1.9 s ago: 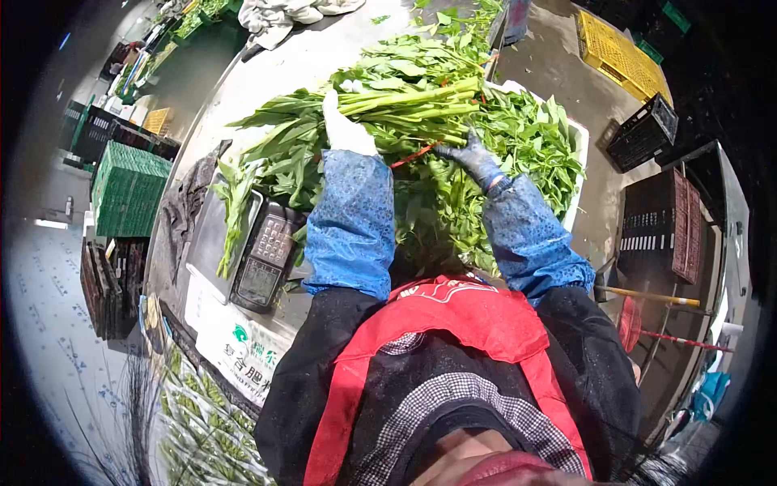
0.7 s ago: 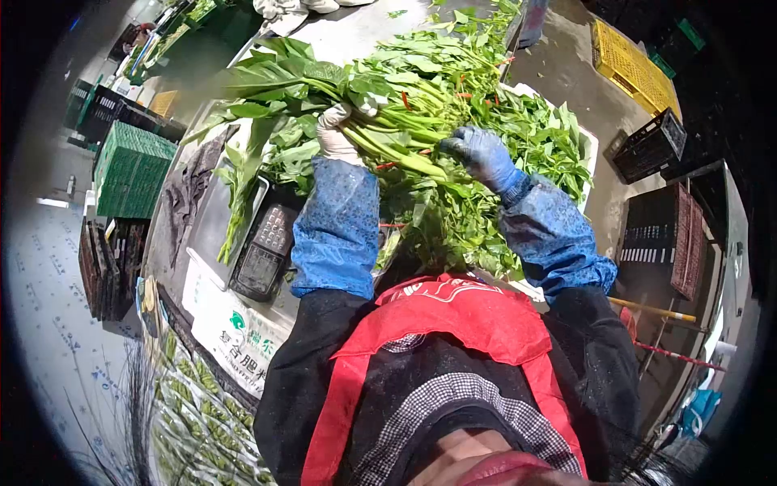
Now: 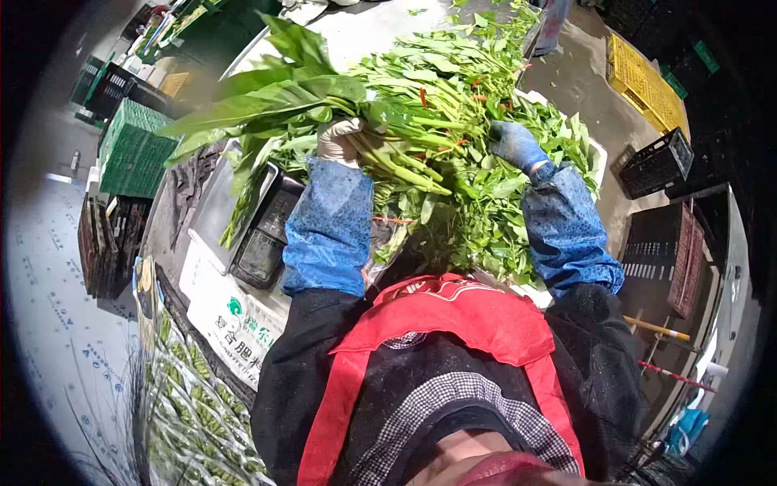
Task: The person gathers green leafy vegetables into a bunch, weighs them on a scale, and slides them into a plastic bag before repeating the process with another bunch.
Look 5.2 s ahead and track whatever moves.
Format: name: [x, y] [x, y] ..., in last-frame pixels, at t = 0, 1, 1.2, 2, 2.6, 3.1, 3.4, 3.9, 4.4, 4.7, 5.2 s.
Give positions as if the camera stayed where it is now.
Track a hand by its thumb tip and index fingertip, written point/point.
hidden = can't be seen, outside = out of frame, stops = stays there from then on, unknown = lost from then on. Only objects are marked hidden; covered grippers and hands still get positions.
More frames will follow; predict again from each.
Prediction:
bunch of leafy greens: [328, 112] [319, 112] [304, 115] [264, 132] [272, 132] [263, 140] [205, 159] [244, 167] [236, 189] stops
bunch of leafy greens: hidden hidden hidden hidden hidden hidden hidden hidden [406, 75] [409, 77] [405, 41]
left hand: [344, 122]/[359, 96] [300, 88]/[311, 84] [291, 94]/[301, 87] [289, 127]/[253, 113] [309, 136]/[249, 118] [285, 135]/[234, 123] [191, 134]/[205, 130] [250, 198]/[208, 177] [252, 164]/[231, 136] [355, 116]/[351, 88] [398, 91]/[389, 76]
right hand: [490, 145]/[490, 131] [448, 147]/[450, 128] [420, 131]/[416, 110] [422, 122]/[422, 115] [396, 124]/[396, 107] [383, 130]/[397, 121] [440, 157]/[444, 147] [498, 189]/[497, 169] [429, 105]/[442, 74] [436, 104]/[443, 79] [453, 79]/[450, 63]

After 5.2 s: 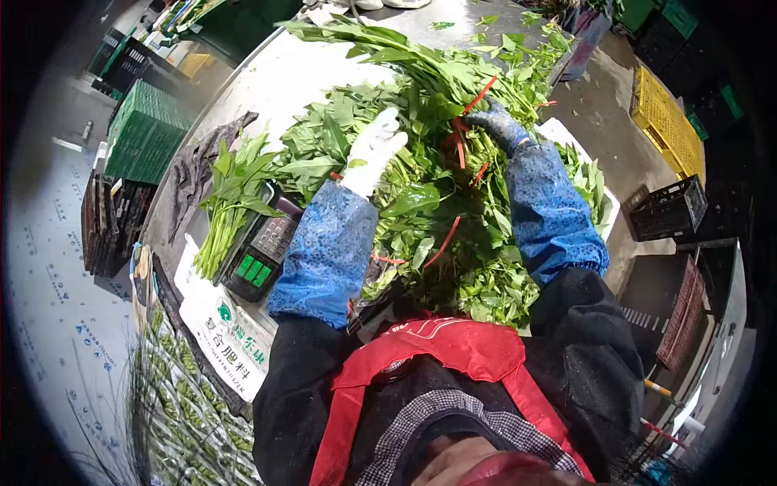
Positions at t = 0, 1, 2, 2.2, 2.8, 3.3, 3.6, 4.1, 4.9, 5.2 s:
bunch of leafy greens: [419, 67] [411, 129] [361, 125] [376, 132] [372, 137] [379, 140] [380, 140] [383, 143] [356, 128] [387, 101]
left hand: [400, 135]/[393, 113] [394, 114]/[416, 109] [337, 118]/[355, 103] [356, 127]/[372, 110] [348, 130]/[370, 113] [361, 153]/[389, 136] [369, 148]/[389, 136] [373, 139]/[392, 123] [354, 121]/[381, 111] [456, 128]/[465, 121]
right hand: [466, 119]/[466, 98] [466, 233]/[506, 157] [501, 230]/[504, 216] [464, 217]/[464, 190] [467, 227]/[460, 209] [480, 174]/[477, 164] [487, 177]/[499, 163] [474, 204]/[480, 178] [505, 194]/[507, 179] [453, 187]/[487, 124]

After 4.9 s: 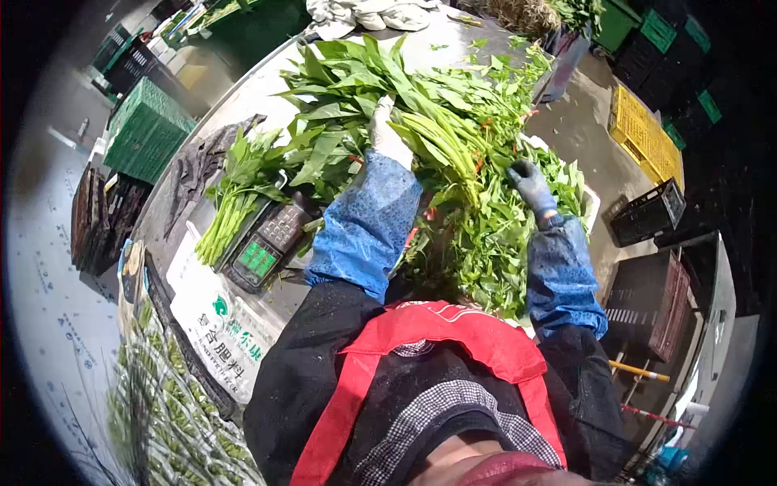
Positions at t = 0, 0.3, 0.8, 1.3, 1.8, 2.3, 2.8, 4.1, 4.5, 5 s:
bunch of leafy greens: [382, 109] [412, 87] [487, 130] [425, 130] [391, 124] [396, 123] [396, 127] [391, 118] [385, 124] [383, 108]
left hand: [387, 98]/[406, 94] [470, 101]/[474, 100] [426, 133]/[432, 115] [416, 128]/[427, 111] [380, 114]/[380, 100] [395, 127]/[390, 104] [404, 147]/[402, 121] [378, 97]/[383, 89] [376, 95]/[384, 88] [376, 83]/[388, 83]
right hand: [503, 168]/[503, 159] [462, 156]/[488, 107] [481, 163]/[479, 133] [464, 155]/[457, 147] [509, 182]/[509, 173] [480, 196]/[482, 169] [501, 196]/[508, 174] [500, 187]/[506, 160] [496, 182]/[500, 174] [452, 168]/[474, 146]

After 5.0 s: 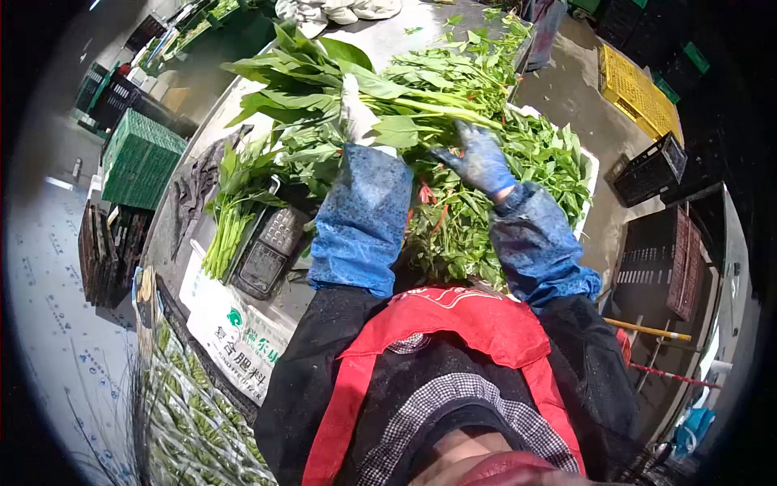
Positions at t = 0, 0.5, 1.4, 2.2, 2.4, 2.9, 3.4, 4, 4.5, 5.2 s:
bunch of leafy greens: [358, 100] [345, 105] [348, 110] [346, 112] [346, 108] [348, 115] [331, 124] [308, 119] [307, 124] [303, 133]
left hand: [346, 76]/[359, 74] [303, 83]/[318, 77] [308, 89]/[329, 77] [302, 91]/[323, 80] [296, 92]/[319, 85] [302, 97]/[320, 91] [296, 113]/[306, 99] [281, 115]/[281, 98] [263, 118]/[276, 102] [258, 139]/[269, 122]
right hand: [436, 148]/[457, 123] [489, 164]/[495, 142] [479, 156]/[477, 147] [464, 134]/[471, 127] [492, 132]/[494, 126] [494, 126]/[494, 121] [468, 146]/[470, 130] [478, 152]/[473, 146] [463, 146]/[460, 137] [463, 120]/[457, 122]

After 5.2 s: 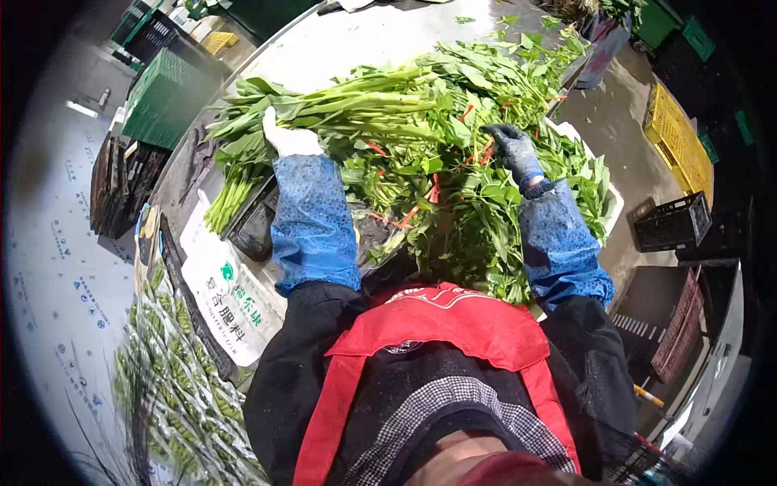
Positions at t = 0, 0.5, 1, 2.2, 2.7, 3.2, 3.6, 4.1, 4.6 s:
bunch of leafy greens: [316, 109] [228, 155] [238, 134] [219, 175] [214, 173] [224, 164] [221, 175] [231, 169] [200, 278]
few leafy green stems: hidden hidden hidden hidden [273, 185] [346, 133] [363, 147] stops
left hand: [269, 109]/[284, 92] [197, 136]/[205, 125] [242, 142]/[209, 122] [205, 203]/[196, 172] [220, 206]/[192, 173] [231, 203]/[202, 174] [202, 196]/[187, 172] [211, 191]/[206, 182] [212, 303]/[216, 299]
right hand: [488, 128]/[482, 128] [469, 148]/[462, 147] [531, 191]/[532, 171] [242, 202]/[248, 198] [240, 199]/[245, 195] [273, 171]/[272, 160] [270, 187]/[280, 181] [226, 182]/[239, 163] [211, 296]/[213, 277]

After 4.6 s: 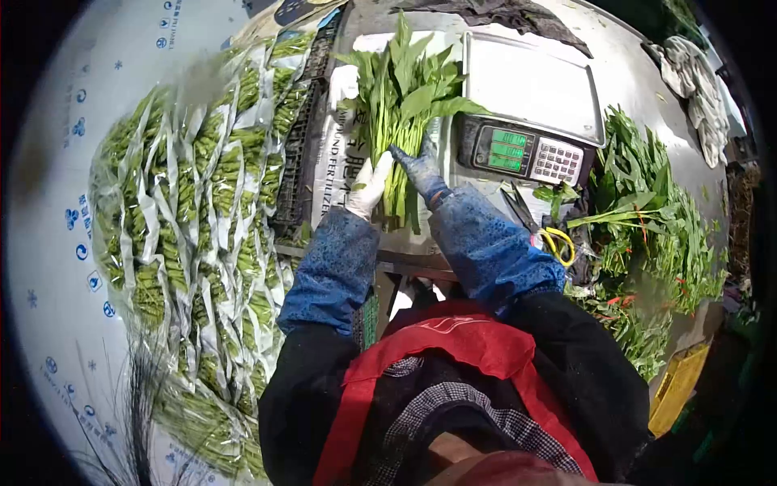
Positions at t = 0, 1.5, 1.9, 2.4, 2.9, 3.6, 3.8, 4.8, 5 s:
white printed wrapping sheet: [382, 164] [436, 148] [482, 294] [459, 290] [454, 282] [471, 258] [471, 229] [382, 198] [396, 141]
clear plastic bag: hidden [368, 127] [368, 127] [385, 161] [387, 161] [380, 166] [379, 225] [370, 236] [381, 231]
left hand: [387, 158]/[387, 154] [407, 242]/[417, 231] [392, 228]/[395, 213] [391, 226]/[395, 213] [387, 215]/[385, 209] [410, 214]/[410, 206] [462, 281]/[461, 267] [189, 180]/[220, 171] [186, 164]/[207, 154]
right hand: [392, 150]/[410, 130] [433, 147]/[396, 132] [498, 321]/[495, 282] [474, 333]/[469, 297] [468, 327]/[474, 310] [478, 285]/[488, 248] [466, 245]/[498, 206] [356, 158]/[327, 101] unknown

